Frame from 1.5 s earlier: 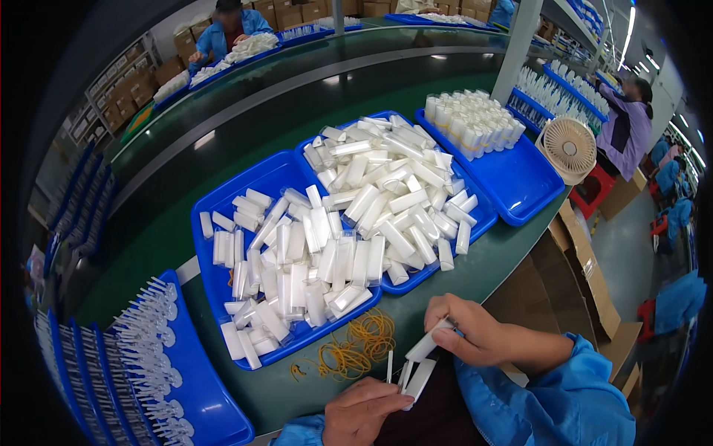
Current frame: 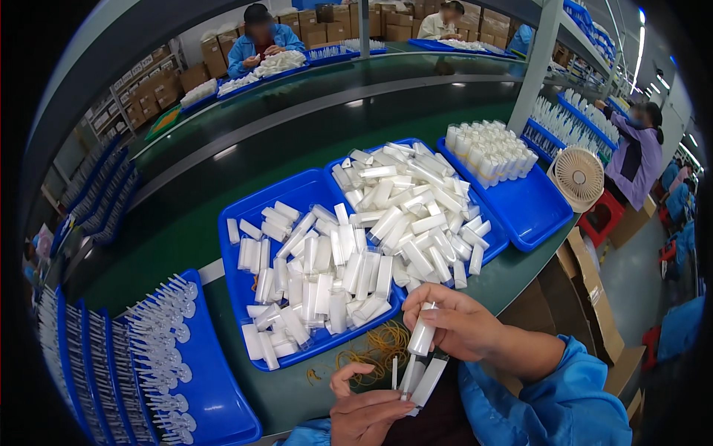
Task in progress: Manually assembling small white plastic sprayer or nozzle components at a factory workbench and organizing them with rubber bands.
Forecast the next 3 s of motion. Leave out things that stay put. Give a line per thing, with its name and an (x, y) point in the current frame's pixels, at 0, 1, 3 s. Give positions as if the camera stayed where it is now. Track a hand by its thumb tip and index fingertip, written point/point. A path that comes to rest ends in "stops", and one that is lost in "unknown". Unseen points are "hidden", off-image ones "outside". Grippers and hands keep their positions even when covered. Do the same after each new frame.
white plastic piece in clear sleeve: (423, 330) (430, 365) (422, 356)
bunch of white plastic pieces: (418, 380) (410, 399) (414, 393)
left hand: (407, 409)/(409, 405) (395, 424)/(403, 425) (402, 424)/(406, 413)
right hand: (425, 313)/(405, 304) (423, 348)/(418, 348) (411, 357)/(411, 346)

